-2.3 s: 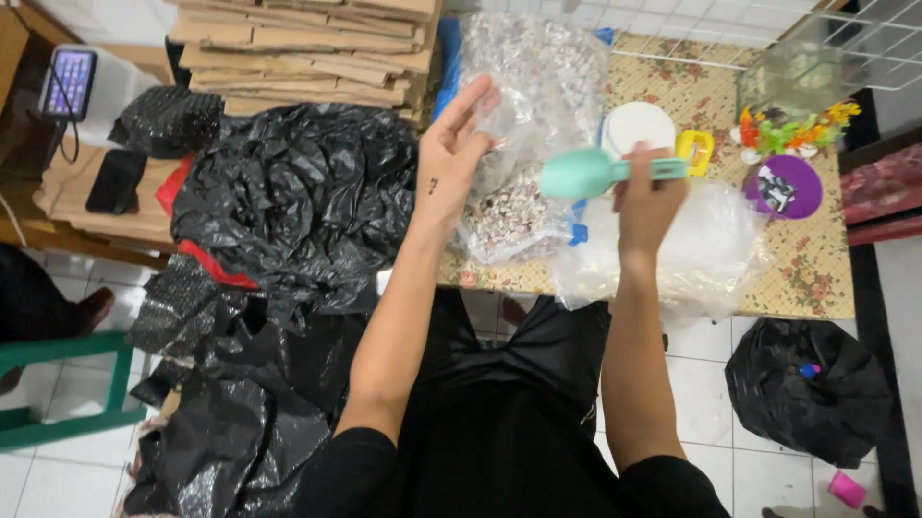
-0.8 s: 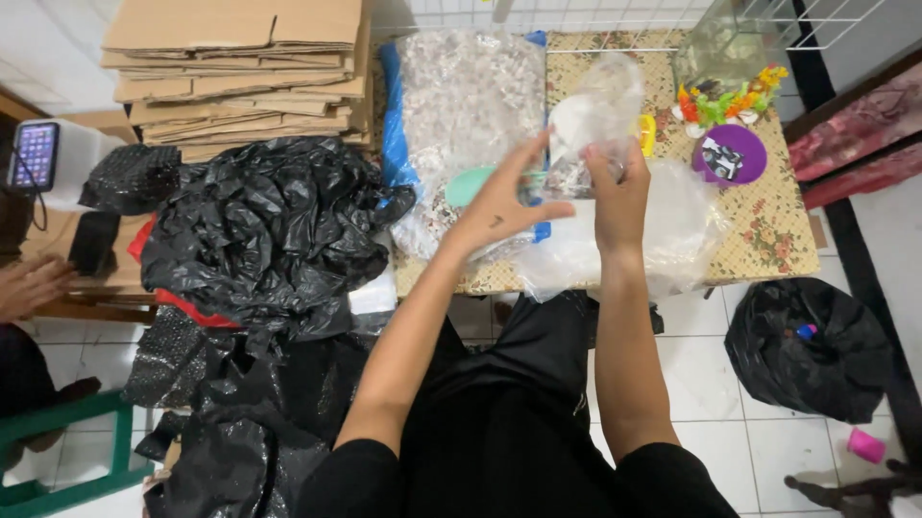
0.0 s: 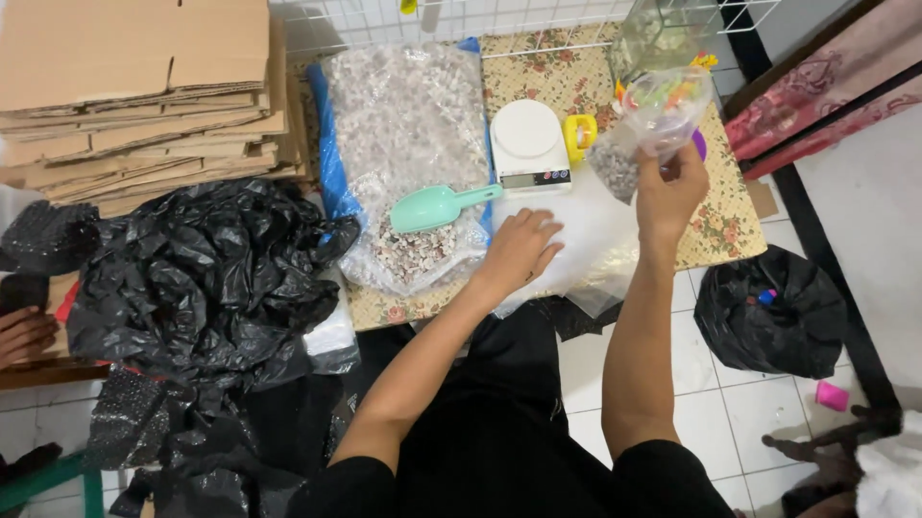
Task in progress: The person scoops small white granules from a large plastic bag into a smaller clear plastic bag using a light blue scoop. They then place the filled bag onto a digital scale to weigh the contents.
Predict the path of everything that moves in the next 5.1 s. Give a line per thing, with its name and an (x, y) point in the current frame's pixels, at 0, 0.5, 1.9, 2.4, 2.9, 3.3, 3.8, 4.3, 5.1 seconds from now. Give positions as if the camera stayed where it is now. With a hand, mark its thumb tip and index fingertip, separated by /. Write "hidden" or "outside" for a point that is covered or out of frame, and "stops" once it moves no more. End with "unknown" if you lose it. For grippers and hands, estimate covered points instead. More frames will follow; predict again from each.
small clear plastic bag of granules: (645, 132) (573, 95) (607, 119) (547, 88) (549, 90) (577, 97) (602, 116) (564, 87) (538, 101)
left hand: (557, 245)/(561, 229) (539, 214)/(545, 201) (537, 222)/(550, 207) (462, 222)/(476, 208) (446, 204)/(460, 190) (441, 204)/(456, 192) (454, 206)/(469, 194) (444, 205)/(459, 192) (401, 186)/(410, 168)
right hand: (640, 146)/(652, 143) (573, 112)/(580, 112) (607, 136)/(619, 127) (560, 94)/(564, 107) (546, 106)/(585, 76) (598, 103)/(600, 110) (618, 124)/(622, 128) (578, 98)/(582, 95) (576, 141)/(576, 135)

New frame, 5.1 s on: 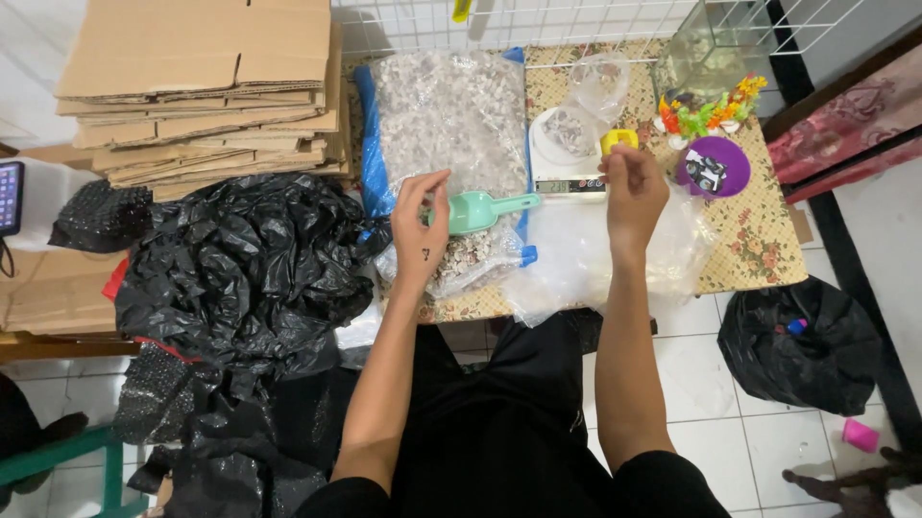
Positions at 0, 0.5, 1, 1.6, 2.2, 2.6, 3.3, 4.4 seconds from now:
light blue plastic scoop: (478, 210) (478, 210) (473, 209) (626, 133) (702, 49) (666, 55) (714, 58) (590, 93)
small clear plastic bag of granules: (582, 109) (582, 109) (582, 109) (582, 109) (582, 109) (585, 117) (583, 118) (489, 162)
left hand: (439, 188)/(451, 170) (434, 185)/(442, 164) (415, 203)/(436, 196) (415, 190)/(424, 179) (511, 152)/(514, 133) (573, 100)/(549, 83) (549, 94)/(561, 88) (466, 172)/(470, 171)
right hand: (617, 153)/(617, 147) (602, 155)/(599, 150) (500, 219)/(498, 198) (613, 164)/(633, 155) (633, 71)/(652, 88) (591, 114)/(625, 93) (610, 97)/(645, 114) (523, 147)/(555, 143)

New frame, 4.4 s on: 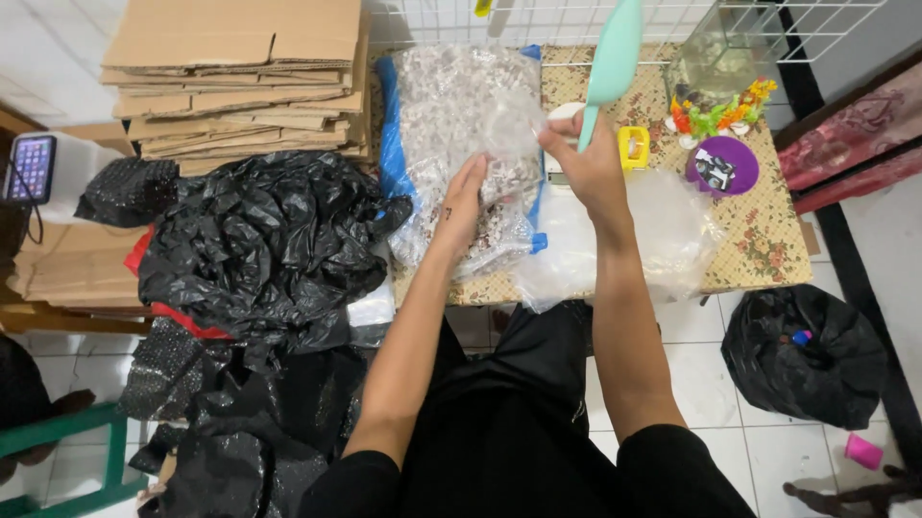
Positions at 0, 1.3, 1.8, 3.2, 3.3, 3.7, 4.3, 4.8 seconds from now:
light blue plastic scoop: (611, 69) (518, 169) stops
small clear plastic bag of granules: (507, 144) (483, 173) (483, 177) (504, 186) (505, 184) (501, 182) (507, 179) (514, 178)
left hand: (485, 153)/(487, 155) (484, 169)/(460, 188) (505, 182)/(487, 163) (495, 198)/(511, 187) (497, 199)/(511, 189) (495, 194)/(507, 194) (504, 189)/(518, 185) (508, 191)/(513, 194)
right hand: (542, 129)/(572, 127) (510, 179)/(514, 148) (514, 163)/(515, 144) (489, 194)/(497, 170) (488, 190)/(488, 163) (482, 194)/(487, 177) (492, 178)/(489, 173) (493, 171)/(490, 164)

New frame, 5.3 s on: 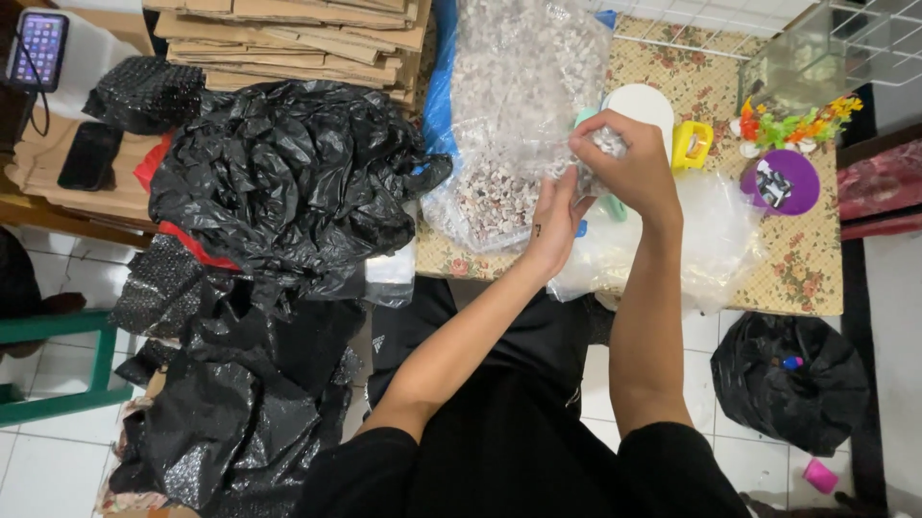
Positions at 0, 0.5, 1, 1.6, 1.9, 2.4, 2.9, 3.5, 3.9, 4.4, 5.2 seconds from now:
small clear plastic bag of granules: (579, 155) (581, 162) (577, 162) (577, 166) (574, 162) (573, 150) (567, 154) (568, 144) (595, 134) (664, 122) (692, 81)
left hand: (570, 169)/(568, 164) (569, 165)/(550, 170) (559, 172)/(537, 171) (567, 171)/(542, 171) (566, 167)/(546, 153) (578, 152)/(575, 138) (551, 129)/(548, 111) (551, 99)/(557, 89) (584, 88)/(603, 74) (689, 69)/(711, 53) (608, 141)/(616, 118)
right hand: (569, 143)/(570, 130) (582, 142)/(587, 135) (589, 141)/(594, 135) (590, 138)/(593, 134) (599, 140)/(601, 142) (591, 127)/(602, 110) (616, 110)/(619, 102) (612, 116)/(613, 116) (658, 110)/(667, 109) (667, 123)/(658, 134) (701, 81)/(694, 89)

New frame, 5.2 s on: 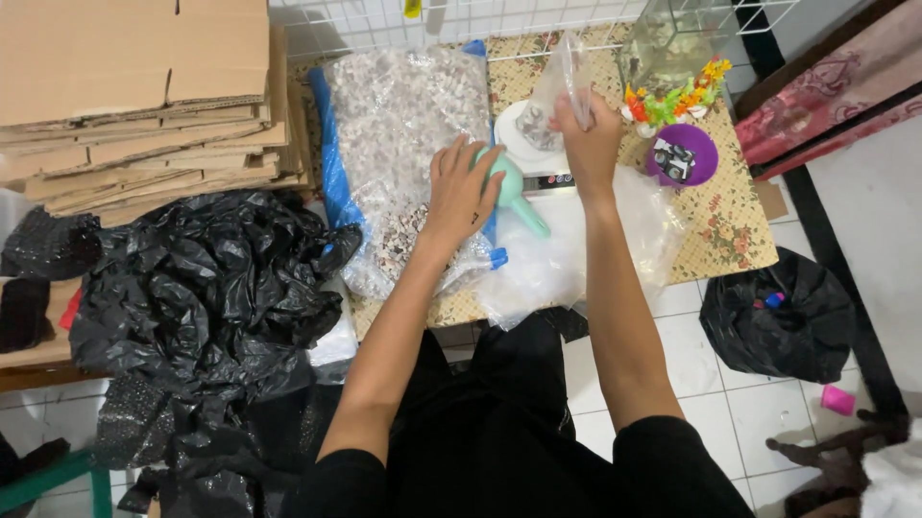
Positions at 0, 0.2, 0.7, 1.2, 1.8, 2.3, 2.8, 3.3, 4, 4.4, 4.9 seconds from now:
light blue plastic scoop: (507, 189) (513, 190) (537, 176) (623, 159) (707, 81) (625, 52) (641, 83) (596, 109) (584, 58) (604, 81) (568, 130)
small clear plastic bag of granules: (555, 98) (556, 98) (556, 98) (556, 98) (556, 98) (550, 101) (544, 127) (536, 146) (543, 124) (541, 120) (527, 137)
left hand: (498, 173)/(501, 148) (496, 183)/(494, 169) (475, 182)/(480, 162) (472, 198)/(484, 190) (470, 204)/(479, 188) (533, 76)/(536, 38) (524, 112)/(525, 100) (516, 130)/(516, 114) (551, 121)/(545, 127) (528, 108)/(528, 110) (521, 119)/(521, 115)
right hand: (562, 97)/(560, 104) (555, 132)/(603, 94) (549, 194)/(563, 168) (643, 189)/(603, 186) (659, 93)/(646, 113) (576, 61)/(586, 57) (582, 113)/(589, 110) (564, 137)/(568, 149) (548, 86)/(548, 95) (582, 112)/(587, 106) (572, 148)/(592, 132)

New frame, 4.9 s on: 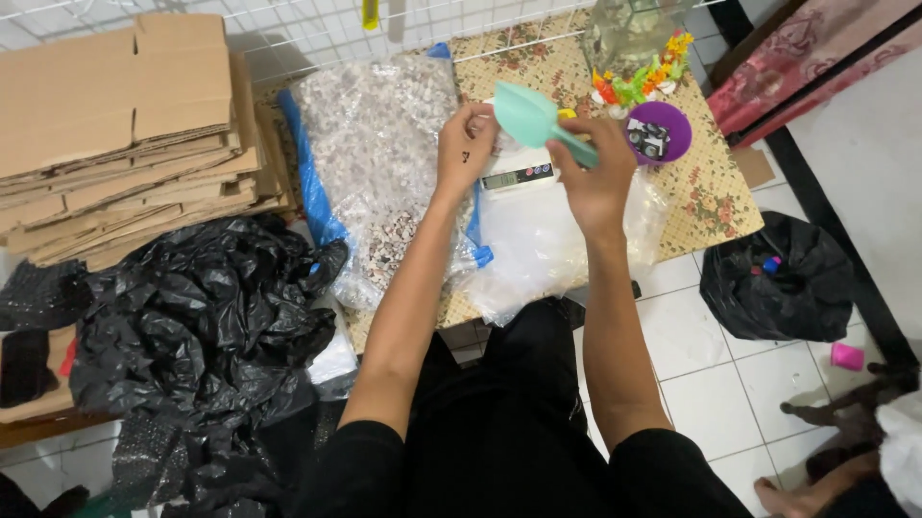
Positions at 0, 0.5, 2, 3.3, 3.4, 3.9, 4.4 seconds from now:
left hand: (494, 115)/(494, 112) (497, 115)/(504, 118) (521, 136)/(500, 120) (512, 90)/(515, 90) (515, 91)/(515, 88) (475, 113)/(487, 97) (501, 152)/(491, 126)
right hand: (546, 138)/(563, 120) (530, 126)/(547, 113) (580, 123)/(574, 116) (533, 122)/(525, 96) (531, 126)/(532, 97) (534, 139)/(555, 118) (527, 138)/(531, 125)

